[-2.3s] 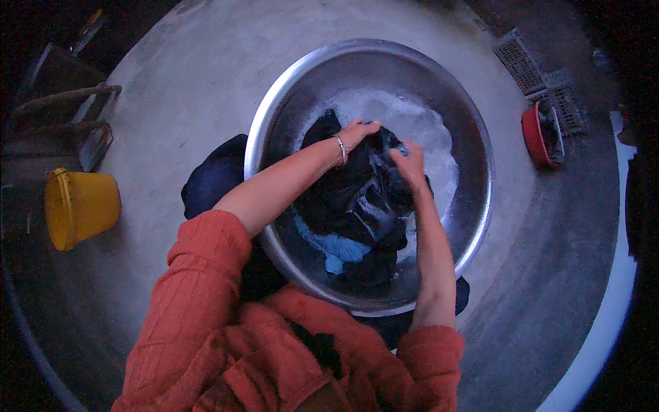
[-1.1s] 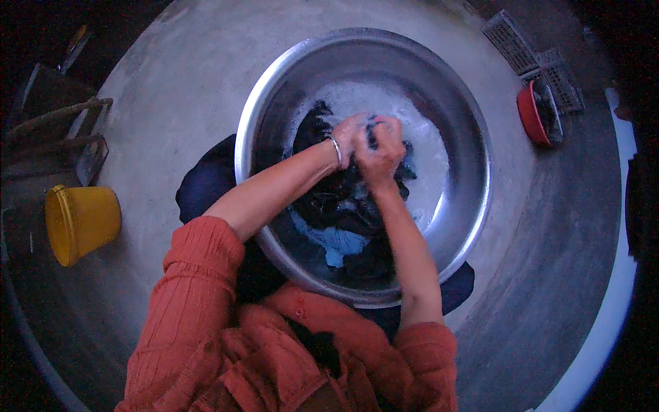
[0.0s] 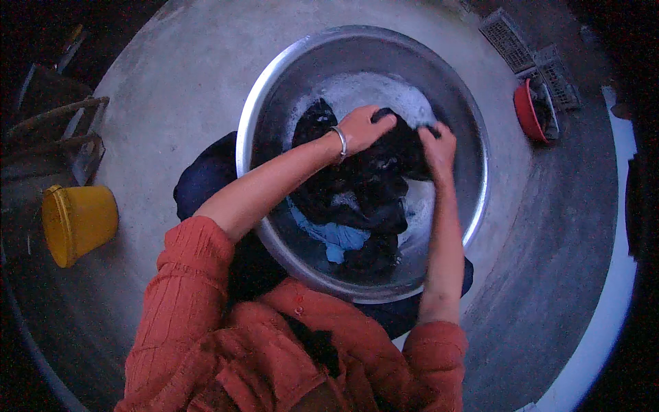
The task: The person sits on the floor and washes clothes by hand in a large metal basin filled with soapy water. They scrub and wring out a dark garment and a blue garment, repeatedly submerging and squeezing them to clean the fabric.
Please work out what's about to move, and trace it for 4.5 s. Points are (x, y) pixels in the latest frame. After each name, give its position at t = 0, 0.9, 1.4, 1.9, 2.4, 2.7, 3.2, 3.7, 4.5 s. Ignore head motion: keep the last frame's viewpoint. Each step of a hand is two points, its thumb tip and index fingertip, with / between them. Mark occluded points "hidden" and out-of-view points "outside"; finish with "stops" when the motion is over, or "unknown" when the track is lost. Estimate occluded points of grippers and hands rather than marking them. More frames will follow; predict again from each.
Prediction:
black garment: (360, 175) (375, 159) (362, 166) (354, 177) (352, 171) (348, 188) (352, 178) (347, 200) (347, 203)
left hand: (393, 123)/(382, 124) (365, 130)/(359, 105) (352, 117)/(339, 101) (374, 117)/(371, 130) (351, 91)/(338, 102) (366, 107)/(368, 123) (374, 136)/(357, 131) (341, 162)/(346, 119) (338, 154)/(337, 126)
right hand: (420, 134)/(426, 136) (447, 127)/(452, 121) (408, 120)/(417, 122) (378, 108)/(382, 113) (362, 130)/(373, 120) (356, 125)/(362, 125) (389, 196)/(396, 199) (391, 174)/(392, 160) (365, 183)/(367, 157)

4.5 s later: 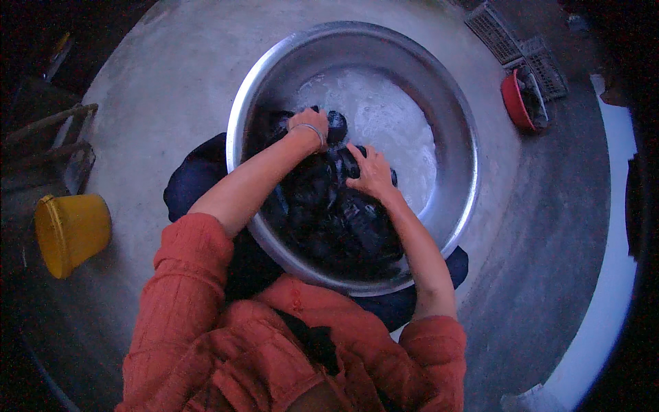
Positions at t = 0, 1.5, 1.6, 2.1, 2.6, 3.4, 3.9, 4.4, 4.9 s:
black garment: (335, 198) (357, 174) (355, 172) (341, 173) (347, 194) (347, 191) (352, 182) (350, 204) (344, 187)
left hand: (324, 148)/(322, 119) (325, 119)/(299, 85) (326, 122)/(295, 85) (327, 105)/(303, 96) (335, 113)/(339, 120) (318, 89)/(332, 107) (324, 121)/(307, 118) (321, 98)/(334, 116) (330, 108)/(313, 110)
right hand: (352, 176)/(354, 150) (405, 139)/(433, 123) (392, 138)/(413, 126) (353, 121)/(375, 108) (340, 124)/(348, 114) (305, 150)/(307, 132) (382, 124)/(403, 117) (310, 132)/(324, 129) (374, 133)/(393, 124)

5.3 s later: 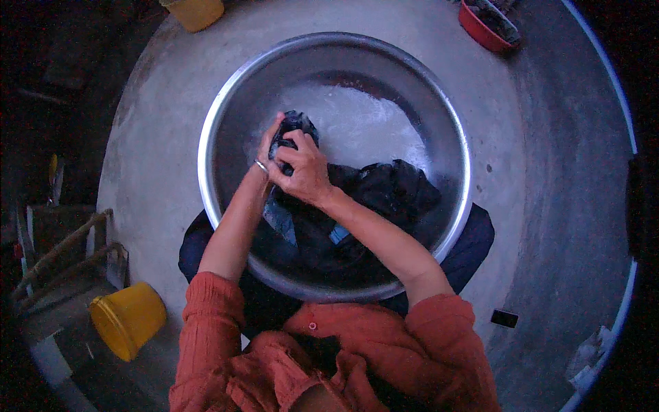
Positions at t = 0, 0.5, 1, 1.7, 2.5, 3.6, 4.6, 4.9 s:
black garment: (342, 194) (344, 174) (357, 191) (365, 190) (404, 239) (388, 234) stops
blue garment: (280, 220) (280, 220) (280, 220) (280, 220) (280, 220) (334, 225) (377, 178) (417, 189)
left hand: (278, 115)/(296, 125) (291, 115)/(299, 124) (285, 118)/(300, 124) (290, 115)/(309, 127) (282, 98)/(260, 88) (322, 222)/(340, 191) (364, 149)/(375, 147) (332, 110)/(329, 110)
right hand: (277, 162)/(283, 156) (353, 115)/(373, 100) (296, 139)/(300, 136) (302, 156)/(305, 137) (379, 113)/(391, 97) (362, 229)/(341, 205) (351, 214)/(351, 182) (431, 151)/(424, 136)

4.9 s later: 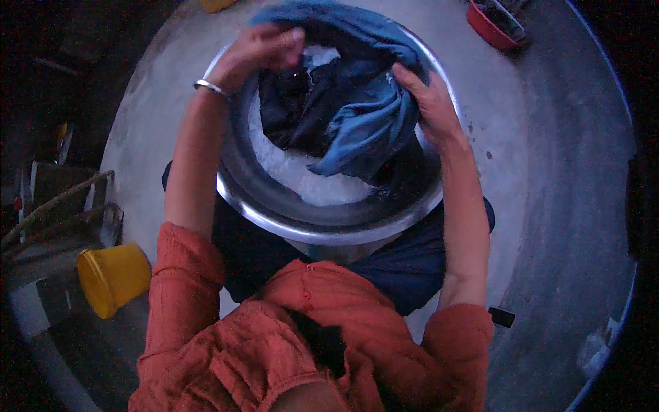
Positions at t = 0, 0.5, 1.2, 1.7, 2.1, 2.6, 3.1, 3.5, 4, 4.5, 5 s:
blue garment: (366, 88) (342, 94) (324, 115) (312, 127) (288, 116) (279, 114) (288, 102) (292, 112) (317, 107) (330, 138) (314, 105)
left hand: (298, 45)/(299, 50) (334, 126)/(335, 123) (312, 99)/(318, 98) (275, 96)/(276, 94) (302, 122)/(305, 110) (309, 115)/(306, 105) (289, 93)/(291, 75) (291, 86)/(295, 72) (285, 81)/(299, 77) (290, 101)/(309, 102) (270, 74)/(282, 66)
right hand: (396, 81)/(394, 77) (363, 133)/(377, 112) (380, 99)/(384, 100) (379, 164)/(378, 165) (296, 150)/(294, 128) (334, 122)/(337, 100) (412, 66)/(405, 46) (392, 124)/(397, 117) (467, 61)/(468, 54) (419, 140)/(422, 135) (454, 80)/(456, 73)

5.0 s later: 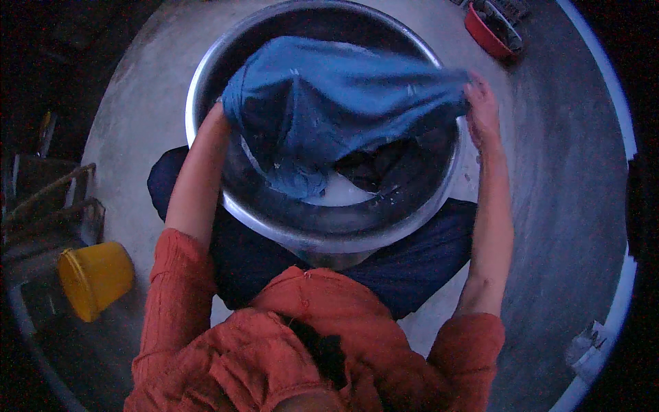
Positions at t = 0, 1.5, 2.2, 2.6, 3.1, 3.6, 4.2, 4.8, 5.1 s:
left hand: (270, 65)/(282, 56) (303, 125)/(318, 108) (304, 96)/(310, 82) (328, 105)/(329, 104) (316, 80)/(322, 97) (320, 82)/(329, 97) (284, 67)/(290, 76) (293, 73)/(300, 81) (293, 76)/(297, 79)
right hand: (464, 86)/(464, 78) (401, 89)/(404, 86) (361, 97)/(360, 99) (355, 117)/(359, 111) (385, 121)/(392, 118) (388, 119)/(385, 123) (437, 112)/(433, 116) (352, 117)/(368, 117) (370, 110)/(373, 109)

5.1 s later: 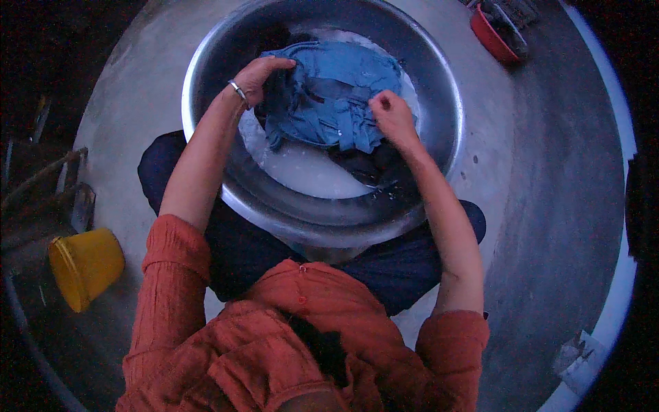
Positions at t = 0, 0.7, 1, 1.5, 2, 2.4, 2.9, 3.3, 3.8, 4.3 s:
blue garment: (329, 95) (332, 99) (327, 97) (327, 96) (329, 101) (333, 91) (346, 82) (339, 89) (348, 94) (367, 96)
left hand: (292, 64)/(295, 67) (298, 64)/(307, 74) (308, 74)/(317, 85) (325, 131)/(333, 122) (327, 91)/(320, 103) (333, 121)/(333, 111) (339, 83)/(358, 91) (343, 100)/(362, 112) (320, 69)/(331, 81) (369, 98)/(370, 102)
right hand: (369, 102)/(372, 101) (410, 118)/(405, 115) (385, 121)/(386, 123) (362, 114)/(362, 109) (401, 110)/(392, 108) (371, 125)/(380, 118) (333, 110)/(347, 118) (358, 85)/(360, 100) (368, 101)/(372, 92) (362, 90)/(364, 98)

